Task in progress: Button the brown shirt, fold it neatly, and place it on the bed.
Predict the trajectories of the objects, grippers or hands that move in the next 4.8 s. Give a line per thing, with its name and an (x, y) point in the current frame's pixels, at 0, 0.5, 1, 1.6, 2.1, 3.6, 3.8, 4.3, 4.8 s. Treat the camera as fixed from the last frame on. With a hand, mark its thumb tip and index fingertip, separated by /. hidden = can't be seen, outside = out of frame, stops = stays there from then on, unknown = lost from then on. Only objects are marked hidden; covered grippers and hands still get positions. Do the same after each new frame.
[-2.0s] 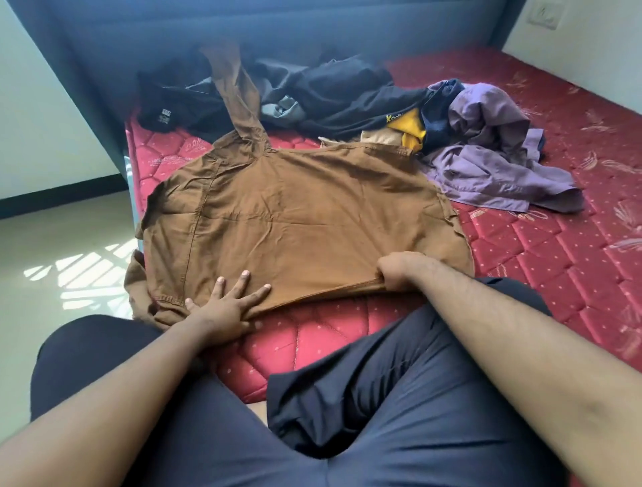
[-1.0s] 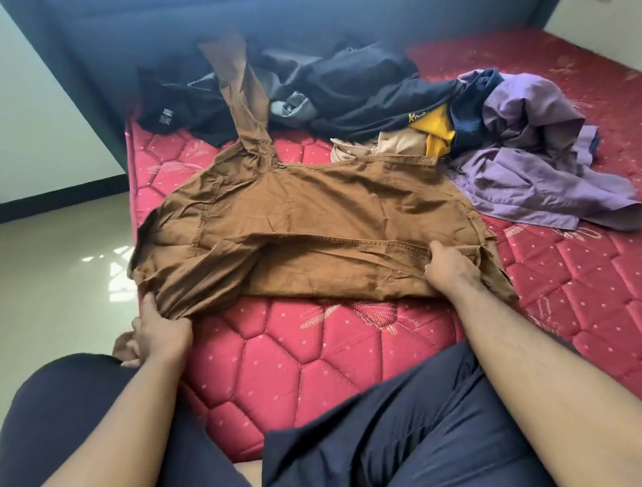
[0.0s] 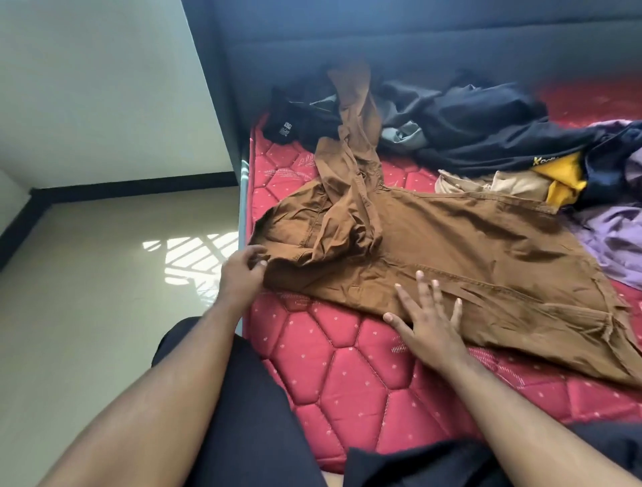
brown shirt: (431, 266) (418, 262) (415, 263) (408, 263) (399, 260) (408, 258) (403, 256) (408, 258) (421, 258)
left hand: (263, 260)/(267, 254) (236, 245)/(239, 247) (253, 267)/(248, 259) (251, 259)/(250, 259) (255, 271)/(246, 265) (418, 315)/(420, 295) (420, 321)/(418, 297) (521, 362)/(522, 331) (539, 348)/(520, 337)
right hand: (386, 314)/(397, 282) (340, 324)/(350, 283) (340, 322)/(348, 284) (291, 308)/(305, 271) (283, 312)/(293, 271) (447, 345)/(462, 310) (560, 349)/(579, 313) (629, 373)/(624, 363) (581, 327)/(572, 320)

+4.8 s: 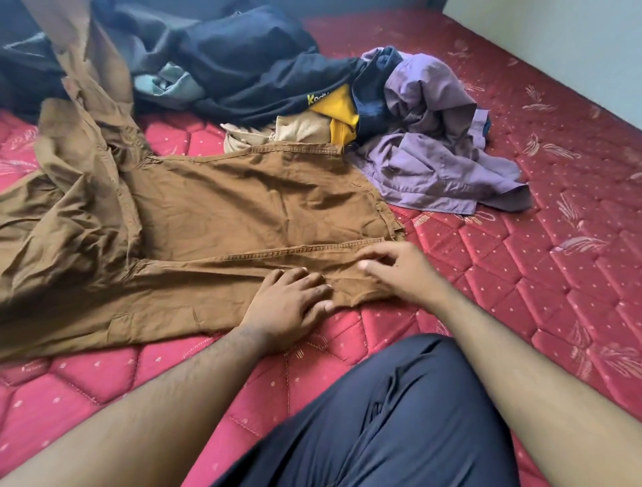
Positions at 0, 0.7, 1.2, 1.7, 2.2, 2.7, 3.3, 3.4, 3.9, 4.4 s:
brown shirt: (196, 246) (198, 243) (196, 245) (187, 250) (191, 250) (164, 257) (170, 246) (175, 252) (169, 257) (172, 251)
left hand: (332, 302)/(326, 291) (281, 306)/(268, 259) (71, 352)/(46, 299) (31, 356)/(4, 325) (30, 345)/(37, 350) outside (10, 315)/outside (7, 316)/outside (44, 302)/(35, 268) (87, 322)/(86, 280)
right hand: (362, 267)/(354, 263) (348, 263)/(363, 227) (283, 274)/(317, 236) (254, 294)/(282, 255) (281, 302)/(305, 263) (86, 222)/(65, 206) (163, 151)/(162, 144) (197, 131)/(200, 127) (291, 237)/(284, 235) (306, 224)/(292, 215)

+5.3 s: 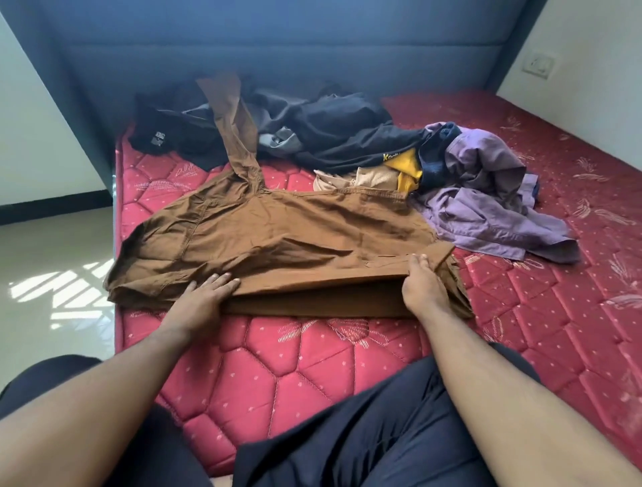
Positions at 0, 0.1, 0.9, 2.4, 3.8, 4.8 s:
left hand: (210, 308)/(236, 275) (206, 310)/(233, 277) (284, 302)/(281, 304) (247, 310)/(262, 291) (346, 276)/(342, 251) (391, 295)/(374, 256)
right hand: (418, 280)/(416, 259) (425, 287)/(424, 263) (420, 295)/(410, 293) (418, 305)/(421, 290) (405, 264)/(395, 256) (387, 274)/(390, 259)

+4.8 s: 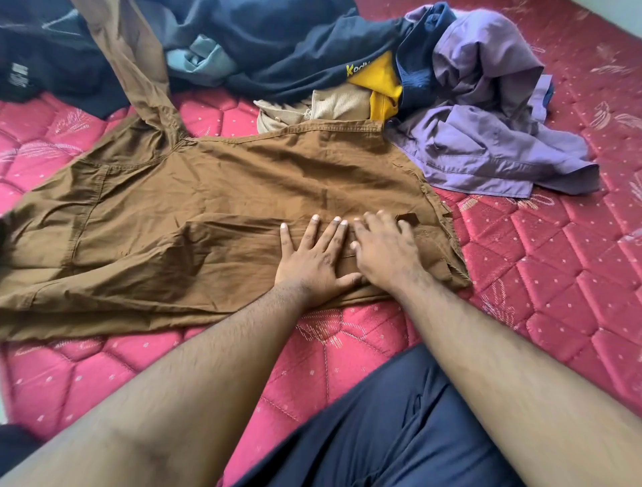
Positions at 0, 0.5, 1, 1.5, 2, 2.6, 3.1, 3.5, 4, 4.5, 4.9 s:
brown shirt: (231, 229) (232, 232) (224, 237) (214, 245) (216, 245) (237, 236) (224, 250) (213, 317) (217, 307) (229, 287) (227, 276)
left hand: (365, 272)/(342, 219) (134, 291)/(110, 248) (87, 329)/(68, 262) (15, 312)/(14, 294) outside (84, 320)/(91, 274) (28, 366)/(46, 331) (46, 446)/(73, 426) (113, 311)/(135, 277) (211, 229)/(196, 195) (188, 199)/(164, 187)
right hand: (359, 241)/(362, 219) (354, 252)/(363, 219) (162, 327)/(157, 282) (149, 333)/(150, 280) (240, 332)/(239, 290) (354, 289)/(339, 260) (381, 292)/(364, 284) (376, 335)/(378, 320) (295, 290)/(290, 272) (330, 191)/(335, 169) (317, 172)/(299, 168)

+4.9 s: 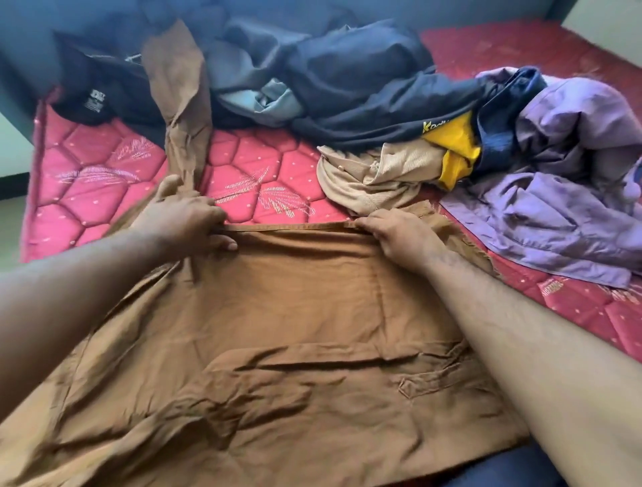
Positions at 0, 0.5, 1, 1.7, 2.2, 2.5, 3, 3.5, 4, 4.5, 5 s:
brown shirt: (266, 336) (271, 356) (269, 403) (273, 403) (270, 421) (228, 447) (284, 411) (292, 379) (289, 392) (264, 381) (275, 386)
left hand: (238, 247)/(215, 228) (215, 248)/(211, 234) (219, 355)/(208, 302) (156, 344)/(130, 315) (138, 437)/(157, 417) (96, 382)/(4, 332) (42, 347)/(44, 360) (26, 360)/(23, 315) outside (235, 354)/(241, 336) (274, 383)/(284, 325)
right hand: (379, 231)/(358, 223) (407, 221)/(392, 216) (488, 329)/(470, 321) (436, 342)/(422, 310) (116, 317)/(189, 256) (170, 326)/(168, 258) (168, 397)/(198, 341) outside (178, 383)/(200, 355) (365, 315)/(376, 295) (486, 273)/(498, 283)

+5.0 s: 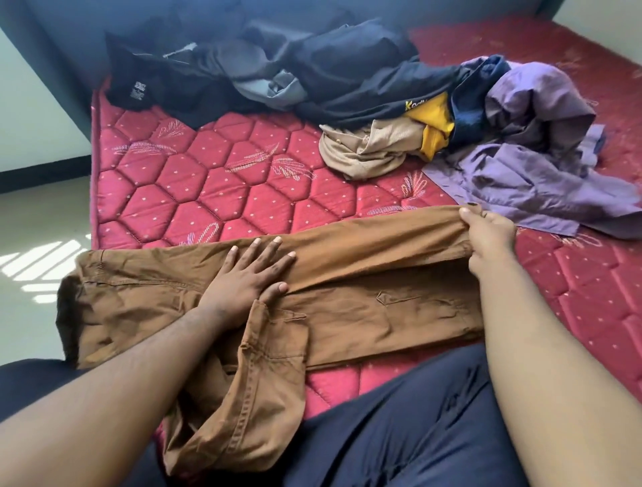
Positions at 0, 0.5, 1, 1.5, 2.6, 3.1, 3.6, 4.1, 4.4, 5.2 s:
brown shirt: (286, 296) (286, 300) (287, 301) (287, 297) (301, 293) (297, 292) (283, 295) (287, 300) (285, 297) (293, 299)
left hand: (285, 283)/(293, 251) (289, 286)/(293, 253) (352, 288)/(354, 260) (351, 289)/(350, 259) (334, 236)/(327, 218) (374, 272)/(378, 243) (368, 267)/(379, 246) (337, 256)/(333, 233) (298, 268)/(279, 230) (193, 293)/(178, 255)
right hand: (452, 217)/(459, 222) (455, 230)/(454, 232) (445, 221)/(443, 227) (455, 203)/(452, 211) (453, 216)/(452, 197) (427, 218)/(446, 236) (466, 219)/(459, 211) (419, 225)/(443, 207) (390, 239)/(410, 215) (277, 296)/(281, 258)

